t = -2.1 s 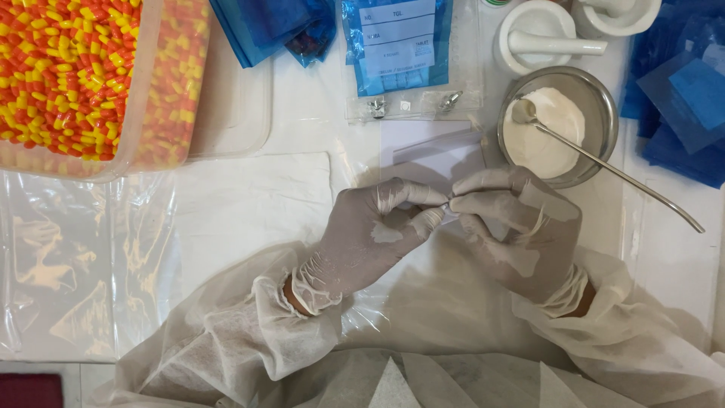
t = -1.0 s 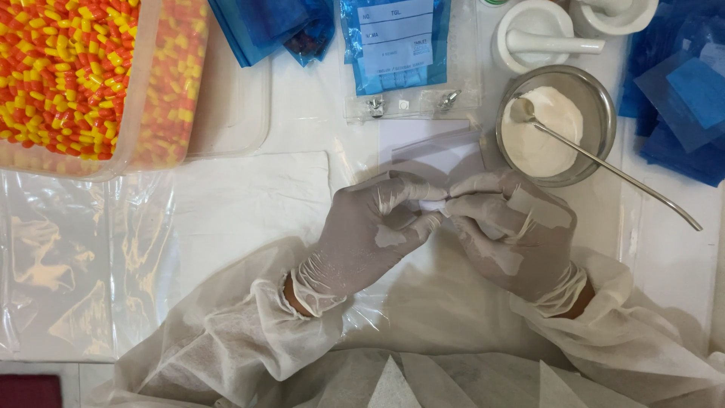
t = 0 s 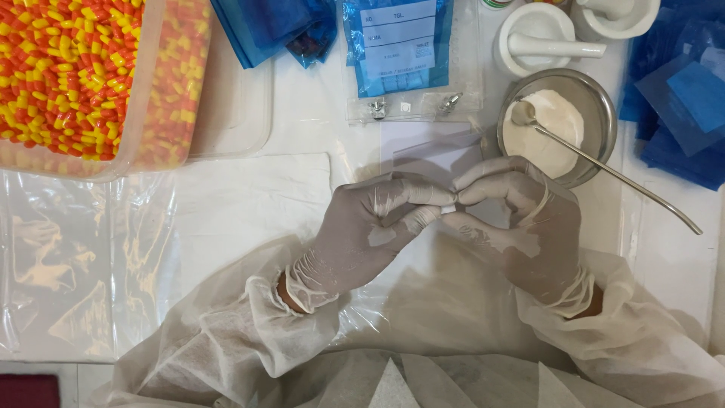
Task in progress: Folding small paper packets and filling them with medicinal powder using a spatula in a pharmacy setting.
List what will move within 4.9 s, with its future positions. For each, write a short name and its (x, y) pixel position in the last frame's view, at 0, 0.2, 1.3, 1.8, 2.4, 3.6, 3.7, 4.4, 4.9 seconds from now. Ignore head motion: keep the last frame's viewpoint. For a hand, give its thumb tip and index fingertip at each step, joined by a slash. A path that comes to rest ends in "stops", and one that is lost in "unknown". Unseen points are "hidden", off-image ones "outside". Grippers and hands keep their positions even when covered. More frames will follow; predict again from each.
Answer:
left hand: (439, 209)/(453, 197) (438, 208)/(451, 195) (433, 201)/(441, 185) (438, 209)/(444, 194) (439, 212)/(448, 199) (438, 205)/(447, 209) (439, 208)/(448, 208) (439, 212)/(445, 200) (438, 212)/(448, 195)
right hand: (445, 211)/(463, 201) (442, 212)/(460, 200) (461, 200)/(465, 190) (475, 204)/(464, 198) (460, 211)/(465, 195) (466, 208)/(466, 193) (467, 209)/(464, 191) (454, 222)/(457, 197) (450, 210)/(461, 193)

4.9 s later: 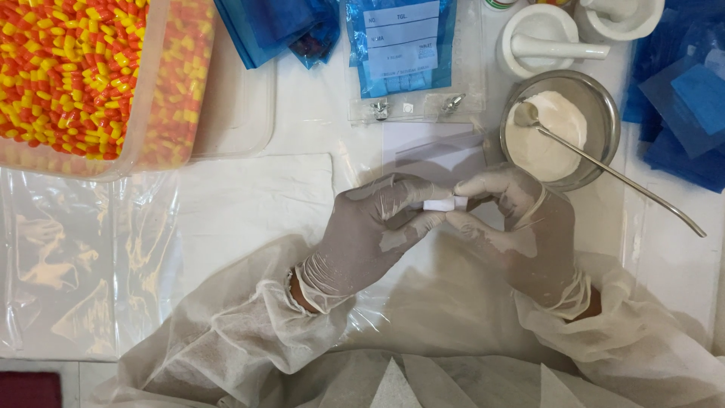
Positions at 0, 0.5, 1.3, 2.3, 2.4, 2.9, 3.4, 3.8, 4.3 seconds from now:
small folded white paper packet: (444, 204) (448, 199) (447, 203) (440, 213) (443, 215) (444, 215) (451, 215) (362, 183) (286, 174)
left hand: (440, 213)/(450, 196) (443, 214)/(455, 189) (432, 211)/(443, 192) (429, 213)/(427, 219) (437, 212)/(431, 214) (439, 212)/(428, 219) (450, 219)/(430, 224) (344, 178)/(348, 173) (270, 171)/(273, 165)
right hand: (452, 210)/(463, 193) (462, 205)/(464, 190) (461, 203)/(457, 198) (442, 218)/(441, 227) (440, 217)/(452, 234) (436, 223)/(449, 234) (447, 223)/(459, 243) (478, 199)/(461, 200) (509, 195)/(513, 196)

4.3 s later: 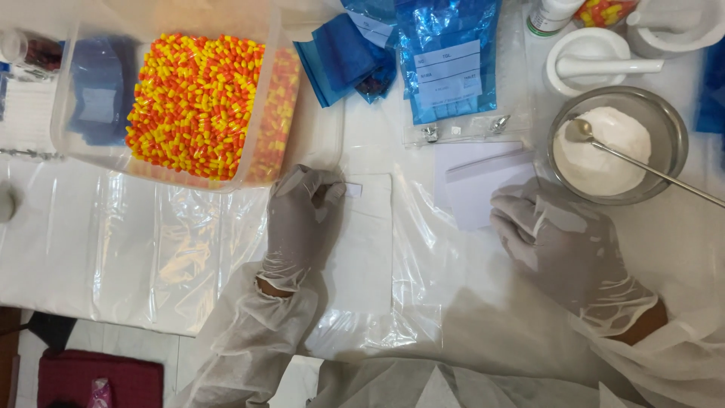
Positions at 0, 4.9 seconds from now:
left hand: (336, 187)/(339, 182) (453, 200)/(468, 205)
right hand: (551, 206)/(559, 208) (489, 221)/(474, 201)

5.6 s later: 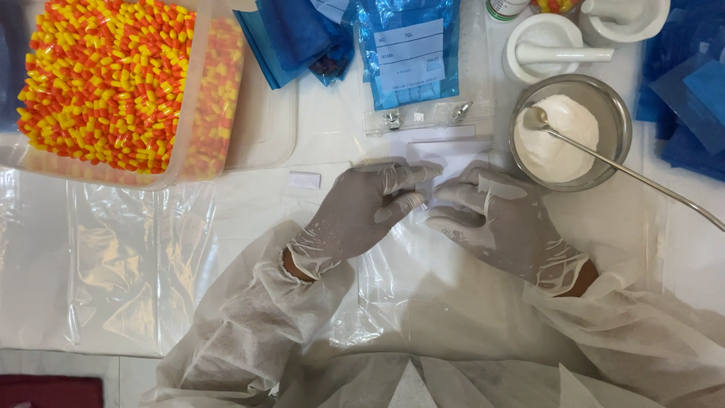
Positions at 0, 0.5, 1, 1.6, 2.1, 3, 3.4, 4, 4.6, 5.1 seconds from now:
creased white paper sheet: (450, 168) (450, 165) (452, 165) (451, 164) (452, 164) (449, 166) (449, 166) (462, 168) (450, 205) (446, 218)
left hand: (417, 192)/(438, 171) (426, 188)/(438, 166) (424, 187)/(438, 165) (426, 185)/(438, 161) (424, 185)/(435, 162) (431, 200)/(437, 164) (435, 195)/(435, 160) (422, 176)/(409, 121) (430, 199)/(437, 190) (400, 179)/(402, 182)
right hand: (457, 199)/(463, 197) (488, 150)/(524, 181) (484, 150)/(518, 176) (488, 154)/(512, 175) (493, 156)/(509, 179) (491, 156)/(498, 183) (488, 161)/(493, 187) (481, 191)/(492, 215) (471, 202)/(463, 179) (466, 211)/(458, 208)

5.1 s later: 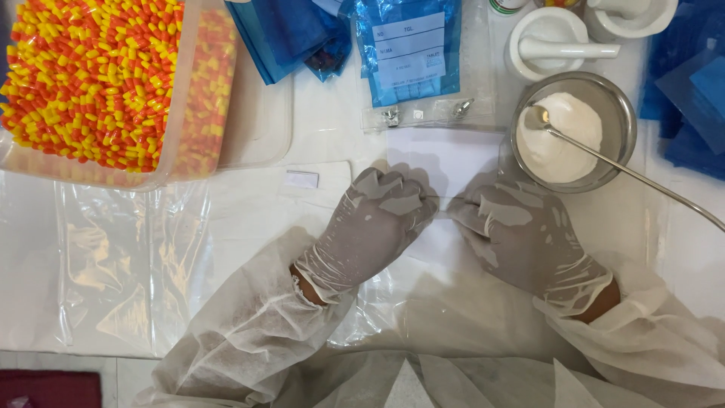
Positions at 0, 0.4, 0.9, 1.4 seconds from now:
creased white paper sheet: (444, 220) (444, 221) (467, 228) (471, 228)
long metal spatula spoon: (631, 172) (631, 172) (631, 172) (652, 172)
left hand: (398, 179)/(400, 182) (397, 177)/(405, 184) (439, 214)/(442, 201) (437, 217)/(439, 207)
right hand: (464, 212)/(456, 209) (463, 219)/(466, 205) (627, 236)/(603, 223) (675, 169)/(642, 157)

